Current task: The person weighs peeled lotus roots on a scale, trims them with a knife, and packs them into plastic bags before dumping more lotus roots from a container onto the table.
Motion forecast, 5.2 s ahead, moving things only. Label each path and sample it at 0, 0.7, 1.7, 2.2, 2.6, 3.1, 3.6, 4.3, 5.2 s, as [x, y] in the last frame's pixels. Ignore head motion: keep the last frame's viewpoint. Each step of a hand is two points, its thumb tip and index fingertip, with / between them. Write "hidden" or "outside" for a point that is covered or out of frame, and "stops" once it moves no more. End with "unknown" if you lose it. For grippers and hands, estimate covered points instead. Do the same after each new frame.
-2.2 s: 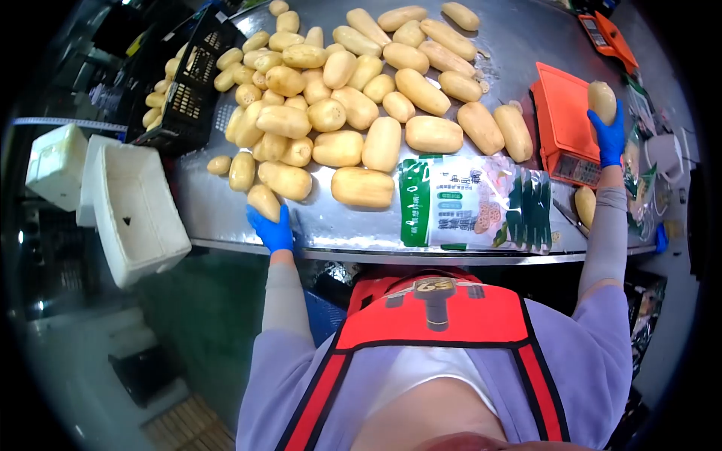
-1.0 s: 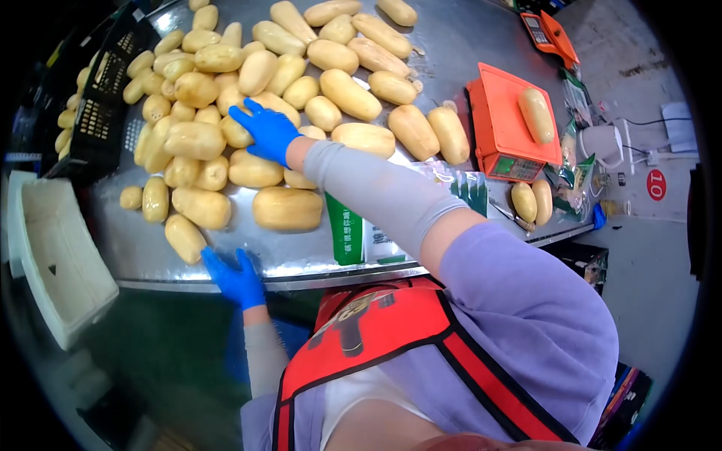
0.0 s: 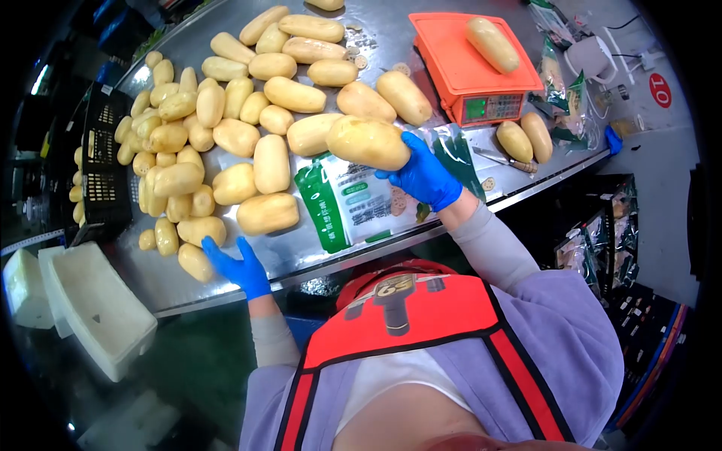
long peeled lotus root: [492, 45] [492, 45] [492, 42] [458, 153] [363, 183] [456, 168] [471, 148] [449, 174] [451, 176]
thick mottled peeled lotus root: [368, 142] [424, 107] [465, 55] stops
green printed plastic bag: [378, 194] [378, 194] [378, 194] [378, 194] [378, 194] [378, 194] [378, 194] [383, 184] [394, 185]
left hand: [239, 238]/[206, 239] [376, 197]/[338, 181] [406, 203]/[376, 189] [448, 155]/[440, 139] [371, 182]/[340, 170] [458, 170]/[426, 150] [420, 192]/[407, 194] [393, 197]/[395, 199] [460, 174]/[450, 172]
right hand: [403, 134]/[379, 134] [448, 129]/[447, 94] [502, 57]/[507, 35] [499, 135]/[472, 152] [543, 152]/[519, 157] [491, 192]/[460, 154] [496, 153]/[471, 144] [475, 183]/[448, 158] [464, 180]/[447, 153]

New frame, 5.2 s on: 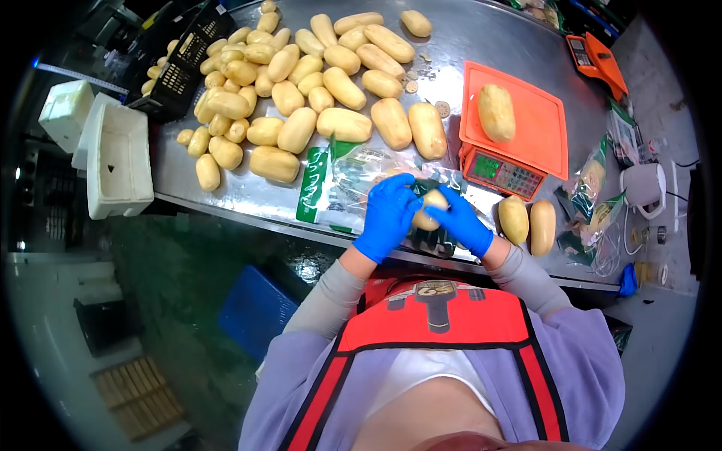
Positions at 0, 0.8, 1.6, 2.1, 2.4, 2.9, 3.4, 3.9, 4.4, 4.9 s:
long peeled lotus root: [422, 207] [421, 158] [513, 227] [524, 326] [525, 412] [501, 374] hidden hidden hidden hidden
thick mottled peeled lotus root: [496, 113] [496, 113] [496, 113] [496, 113] [496, 113] [496, 113] [496, 113] [496, 113] [498, 111] [460, 130]
green printed plastic bag: [370, 189] [467, 165] [576, 374] [560, 414] [529, 421] [515, 376] hidden hidden hidden hidden
left hand: [421, 203]/[413, 197] [332, 181]/[329, 164] [509, 219]/[518, 231] [523, 332]/[513, 342] [509, 323]/[504, 330] [464, 240]/[466, 247] [435, 202]/[442, 206] [357, 202]/[359, 196] [363, 207]/[362, 197] [383, 187]/[379, 168]
right hand: [428, 214]/[428, 185] [428, 206]/[434, 185] [488, 327]/[502, 314] [502, 353]/[518, 349] [506, 434]/[513, 437] [496, 407]/[495, 410] [573, 365]/[570, 362] [461, 187]/[457, 172] [486, 122]/[512, 104] [483, 144]/[465, 124]

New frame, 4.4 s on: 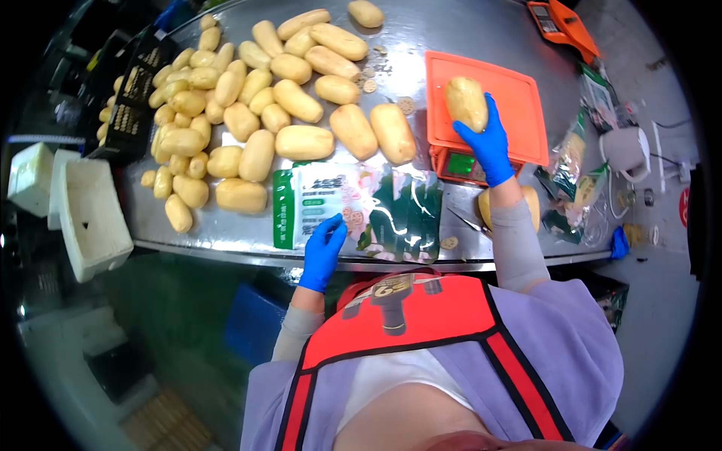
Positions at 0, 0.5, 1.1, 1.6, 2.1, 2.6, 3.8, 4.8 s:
thick mottled peeled lotus root: [467, 105] [430, 142] [321, 220] [359, 206] [424, 190] [406, 206] [388, 221] [347, 193]
green printed plastic bag: [358, 211] [358, 211] [358, 211] [358, 211] [358, 211] [340, 209] [322, 215] [309, 189]
left hand: [339, 229]/[336, 218] [356, 212]/[348, 190] [298, 219]/[316, 200] [337, 213]/[338, 193] [370, 223]/[366, 226] [379, 219]/[369, 220] [361, 214]/[356, 208] [366, 219]/[359, 215]
right hand: [456, 122]/[483, 95] [457, 161]/[434, 133] [395, 166]/[381, 148] [383, 217]/[365, 205] [444, 200]/[428, 192] [427, 213]/[413, 206] [401, 228]/[394, 200] [382, 204]/[363, 203]

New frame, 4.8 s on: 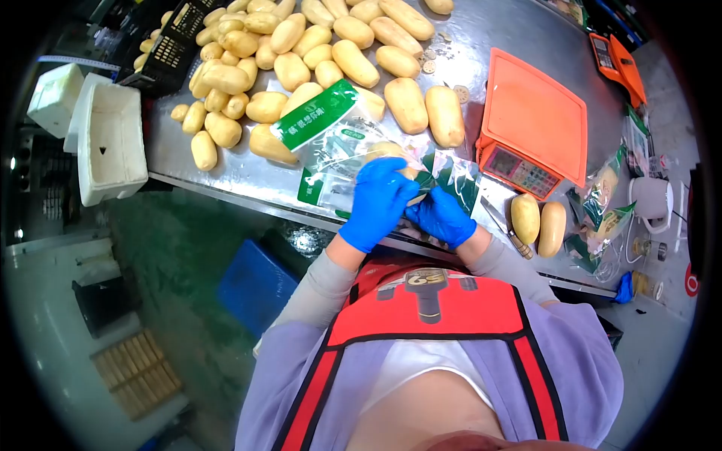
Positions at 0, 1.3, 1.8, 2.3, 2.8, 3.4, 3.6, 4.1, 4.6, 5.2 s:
thick mottled peeled lotus root: [390, 161] [358, 167] [379, 162] [339, 165] [326, 164] hidden hidden hidden hidden hidden
green printed plastic bag: [352, 149] [321, 164] [356, 149] [335, 168] [342, 175] hidden hidden hidden hidden hidden
stubby peeled lotus root: hidden hidden hidden hidden hidden [210, 97] [210, 97] [219, 97] [206, 106] [237, 104]
left hand: [410, 189]/[403, 183] [371, 208]/[375, 216] [373, 199]/[385, 200] [380, 208]/[388, 215] [388, 223]/[382, 226] [286, 152]/[287, 150] [214, 114]/[204, 111] [218, 107]/[209, 98] [190, 105]/[199, 103] [210, 51]/[207, 37]
right hand: [424, 180]/[405, 174] [384, 189]/[378, 186] [391, 191]/[385, 184] [384, 218]/[367, 181] [360, 214]/[350, 169] unknown

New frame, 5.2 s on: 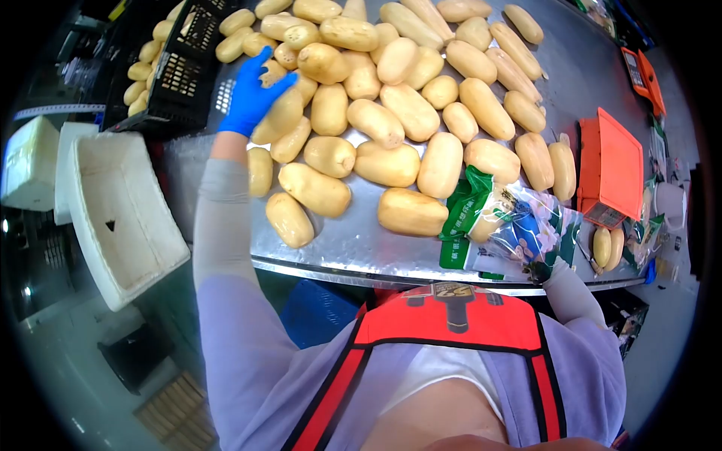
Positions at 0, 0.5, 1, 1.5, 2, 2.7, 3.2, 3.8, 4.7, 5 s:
thick mottled peeled lotus root: hidden hidden hidden [488, 217] [489, 215] [488, 207] [492, 215] [490, 206] [492, 205] [491, 200]
small round peeled lotus root: hidden hidden hidden hidden hidden hidden hidden [282, 23] [307, 6] [297, 26]
long smooth peeled lotus root: [279, 116] [279, 116] [291, 127] [338, 206] [349, 182] stops
oval yellowish peeled lotus root: [324, 63] [334, 75] [340, 85] stops
slim peeled lotus root: hidden hidden hidden hidden hidden [260, 44] [294, 32] [284, 67] hidden hidden
left hand: [286, 75]/[268, 50] [333, 98]/[327, 66] [311, 139]/[284, 96] [356, 226]/[370, 192] [364, 131]/[341, 88] [238, 83]/[227, 79] [285, 40]/[286, 10] [289, 75]/[270, 73] [294, 4]/[314, 16] [289, 26]/[305, 29]

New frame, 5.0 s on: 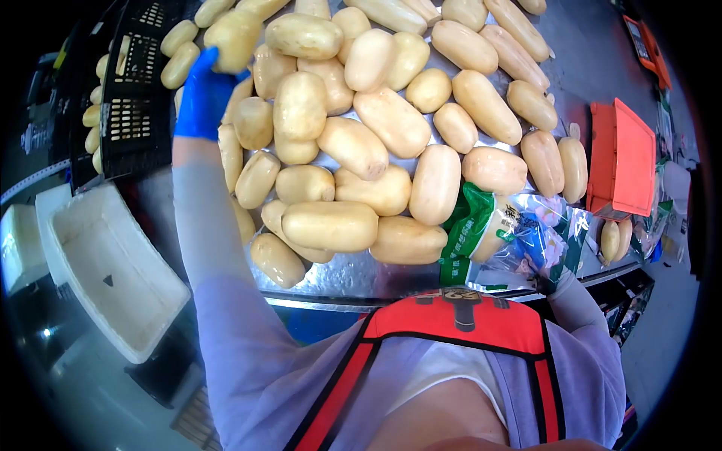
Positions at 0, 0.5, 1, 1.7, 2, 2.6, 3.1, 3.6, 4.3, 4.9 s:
thick mottled peeled lotus root: [494, 231] [492, 235] [494, 227] [497, 231] [501, 242] [516, 266] [516, 266] [514, 267] [614, 326] [638, 343]
green printed plastic bag: [513, 235] [514, 235] [513, 232] [516, 235] [514, 240] [556, 295] [524, 253] [522, 257] [597, 345] [632, 342]
short plump peeled lotus root: hidden [212, 43] [223, 32] [205, 46] [441, 235] [578, 334] [578, 315] [544, 282] [612, 337] [629, 354]
small round peeled lotus root: [232, 41] [426, 151] [416, 170] [416, 170] hidden hidden hidden hidden hidden hidden
left hand: [218, 49]/[244, 41] [401, 154]/[405, 112] [231, 40]/[201, 21] [218, 45]/[205, 38] [375, 198]/[432, 186] [568, 315]/[556, 279] [522, 282]/[520, 282] [523, 290]/[524, 294] [600, 354]/[601, 335] [585, 292]/[604, 285]
right hand: [522, 237]/[525, 212] [521, 236]/[523, 214] [522, 236]/[523, 218] [518, 236]/[514, 219] [512, 242]/[510, 223] [564, 325]/[579, 290] [576, 290]/[566, 271] [536, 273]/[532, 260] [588, 349]/[615, 329] [625, 360]/[627, 351]

